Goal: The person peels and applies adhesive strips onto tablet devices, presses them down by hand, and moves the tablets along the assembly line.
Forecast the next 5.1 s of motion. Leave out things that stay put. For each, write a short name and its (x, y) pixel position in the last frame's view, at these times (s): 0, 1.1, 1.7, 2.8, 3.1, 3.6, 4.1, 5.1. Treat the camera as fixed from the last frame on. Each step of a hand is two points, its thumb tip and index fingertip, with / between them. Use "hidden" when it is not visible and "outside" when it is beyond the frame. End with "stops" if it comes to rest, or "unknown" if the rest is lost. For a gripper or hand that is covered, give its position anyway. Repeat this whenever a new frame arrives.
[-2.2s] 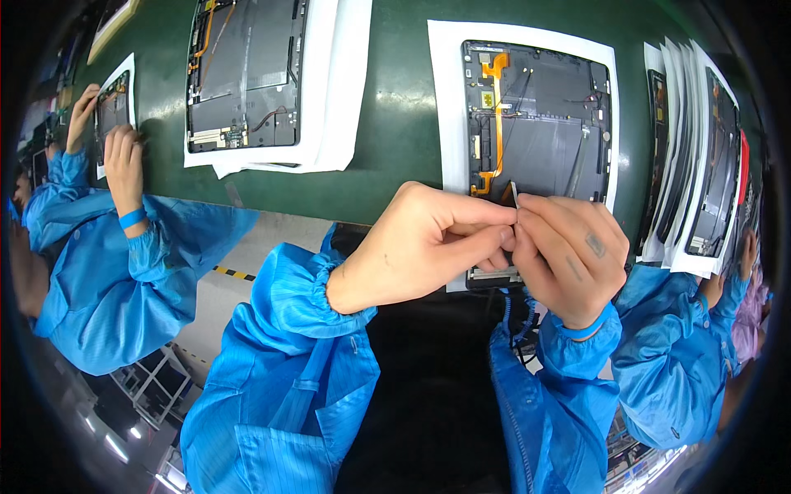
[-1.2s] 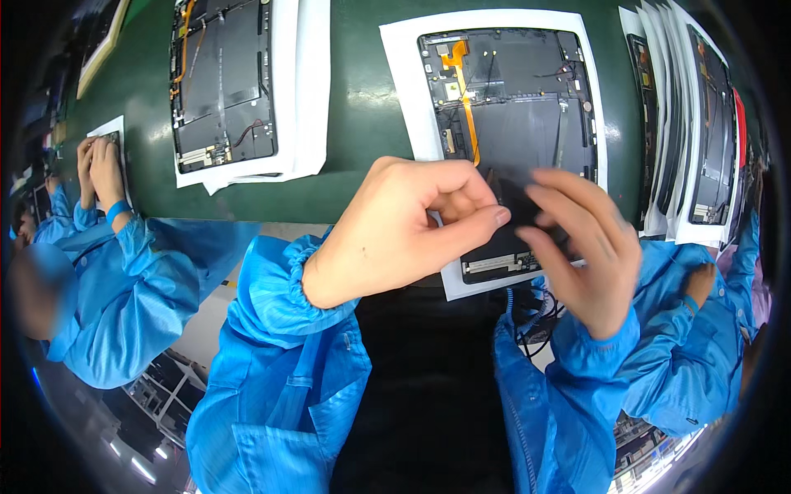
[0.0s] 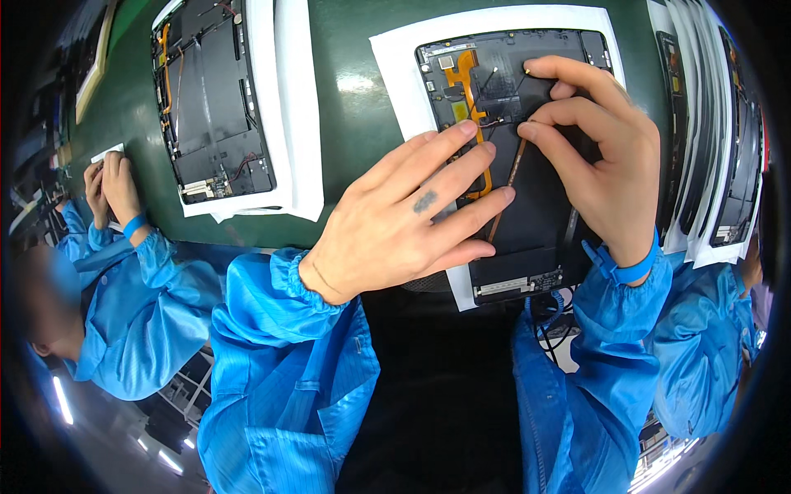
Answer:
open black tablet chassis on white sheet: (519, 161) (517, 162) (518, 171) (506, 166) (506, 166) (506, 166) (506, 166) (504, 187)
white adhesive backing strip: hidden hidden hidden (542, 255) (541, 252) (565, 279) (663, 292) hidden
left hand: (480, 256)/(501, 201) (497, 226)/(517, 146) (500, 174)/(523, 135) (514, 300)/(535, 287) (510, 302)/(531, 289) (501, 342)/(528, 338) (475, 387)/(503, 387) (450, 302)/(475, 282)
right hand: (541, 127)/(548, 121) (566, 108)/(571, 95) (582, 118)/(590, 104) (556, 281)/(557, 285) (550, 287)/(551, 288) (593, 280)/(596, 280) (644, 318)/(658, 310) (567, 157)/(576, 142)

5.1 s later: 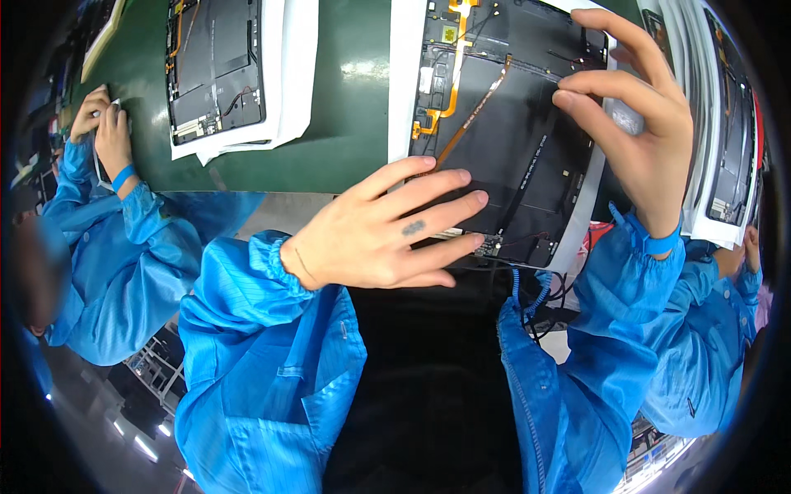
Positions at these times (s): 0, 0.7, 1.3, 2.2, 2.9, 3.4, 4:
open black tablet chassis on white sheet: (507, 123) (512, 116) (518, 112) (525, 109) (520, 115) (511, 115) (502, 116)
left hand: (445, 264)/(473, 240) (460, 255)/(498, 230) (473, 255)/(504, 208) (503, 204)/(532, 148) (501, 179)/(530, 131) (498, 163)/(525, 116) (479, 115)/(517, 71)
right hand: (568, 102)/(576, 86) (555, 78)/(562, 60) (553, 83)/(561, 65) (559, 88)/(561, 71) (552, 73)/(558, 63) (543, 68)/(547, 53) (582, 51)/(556, 26)

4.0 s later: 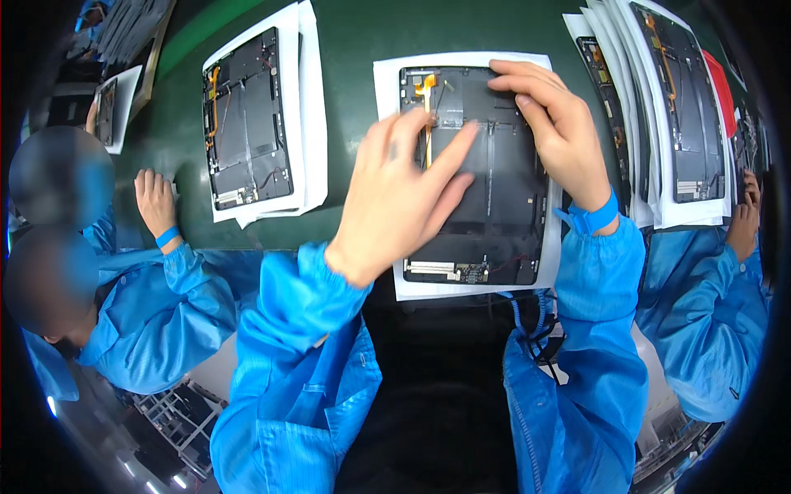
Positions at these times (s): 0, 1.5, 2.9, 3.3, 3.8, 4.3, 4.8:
open black tablet chassis on white sheet: (472, 170) (162, 194) stops
open black tablet chassis on white sheet: (686, 105) (685, 100) (507, 212) (492, 218) (493, 207) stops
left hand: (452, 173)/(473, 133) (187, 204)/(168, 192) (466, 270)/(468, 217) (423, 268)/(427, 277) (467, 280)/(483, 274) (463, 281)/(480, 269) (460, 291)/(476, 281)
right hand: (526, 99)/(501, 84) (661, 231)/(679, 204) (539, 186)/(543, 172) (502, 192)/(504, 187) (483, 283)/(483, 262) (496, 267)/(487, 259) (635, 277)/(635, 273)

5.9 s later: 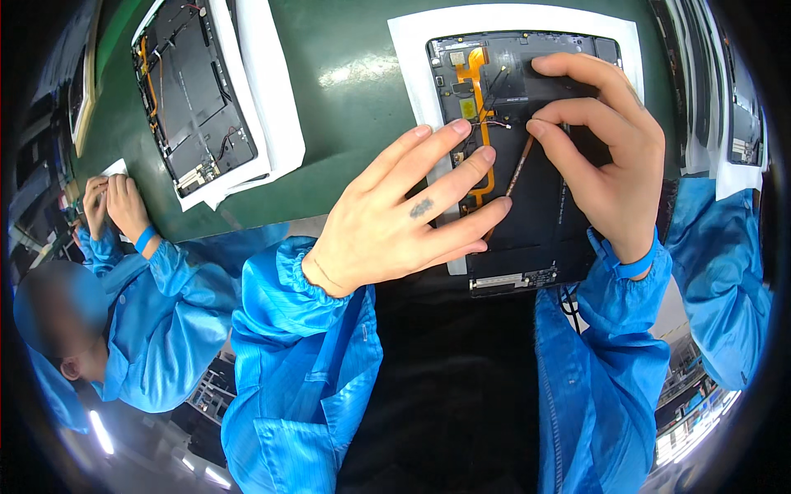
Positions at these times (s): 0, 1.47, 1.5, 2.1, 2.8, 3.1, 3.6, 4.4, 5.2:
white adhesive backing strip: hidden hidden hidden hidden (568, 277) (566, 260) (572, 273) (576, 277) (628, 270)
left hand: (472, 247)/(495, 211) (489, 222)/(514, 168) (489, 220)/(514, 166) (485, 182)/(524, 134) (545, 281)/(560, 261) (538, 271)/(557, 253) (531, 284)/(554, 269) (526, 309)/(551, 298) (519, 373)/(541, 369)
right hand: (550, 126)/(554, 117) (547, 122)/(548, 113) (547, 123)/(547, 113) (567, 124)/(575, 97) (549, 298)/(563, 287) (566, 257)/(576, 251) (575, 266)/(583, 260) (588, 263)/(594, 257) (548, 364)/(555, 360)

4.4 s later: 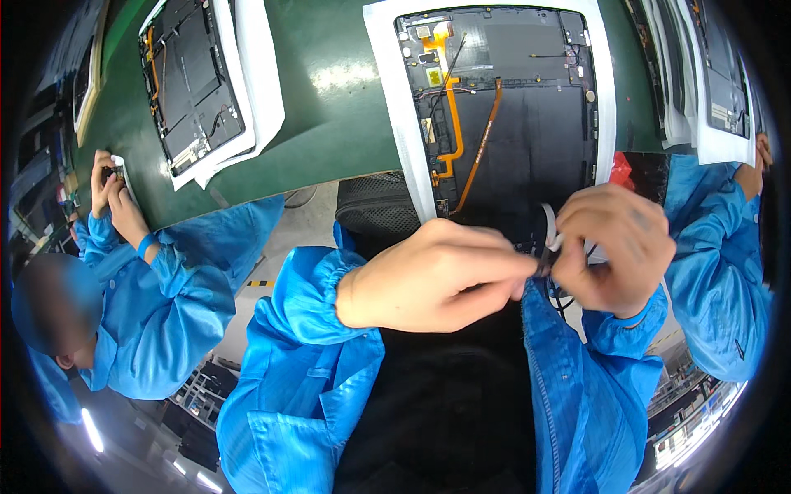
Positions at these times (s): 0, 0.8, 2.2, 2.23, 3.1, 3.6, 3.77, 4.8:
open black tablet chassis on white sheet: (502, 119) (502, 119) (481, 113) (481, 113) (479, 100) (480, 95) (482, 93) (484, 86)
white adhesive backing strip: (550, 227) (606, 216) hidden hidden hidden hidden hidden hidden
left hand: (507, 282)/(533, 270) (500, 344)/(524, 339) (465, 223)/(510, 213) (465, 224)/(509, 213) (477, 263)/(509, 214) (471, 232)/(510, 191) (470, 225)/(512, 183) (481, 166)/(512, 119)
right hand: (570, 232)/(574, 221) (530, 331)/(535, 320) (512, 54)/(516, 35) (513, 54)/(516, 35) (516, 62)/(520, 41) (517, 65)/(521, 43) (520, 66)/(526, 46) (523, 68)/(530, 46)

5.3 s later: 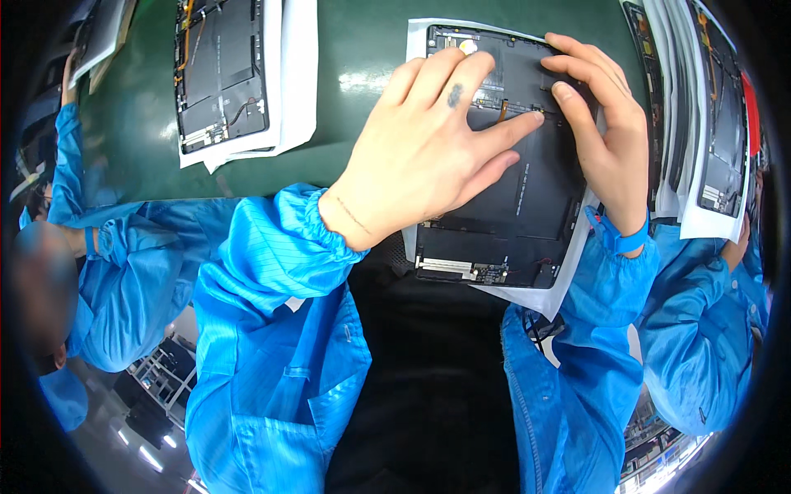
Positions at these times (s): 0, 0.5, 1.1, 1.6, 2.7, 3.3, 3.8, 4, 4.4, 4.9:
open black tablet chassis on white sheet: (504, 154) (495, 160) (207, 75) (120, 157) (120, 157) (120, 157) (120, 157) (120, 157) (120, 157) hidden
open black tablet chassis on white sheet: (722, 121) (722, 121) (722, 121) (733, 117) (524, 190) (512, 172) stops
white adhesive backing strip: hidden hidden hidden hidden hidden (491, 226) (487, 220) (489, 220) (576, 219) hidden
left hand: (499, 157)/(523, 125) (422, 235)/(435, 207) (145, 142)/(154, 128) (313, 151)/(327, 128) (464, 262)/(468, 221) (486, 253)/(505, 247) (471, 247)/(484, 236) (474, 249)/(483, 237) (469, 260)/(479, 248) (485, 255)/(479, 253)
right hand: (561, 88)/(554, 65) (545, 108)/(553, 77) (723, 247)/(733, 249) (705, 224)/(712, 214) (541, 152)/(544, 127) (493, 263)/(496, 253) (501, 246)/(499, 229) (506, 245)/(501, 229) (594, 215)/(596, 210) (504, 256)/(511, 232)

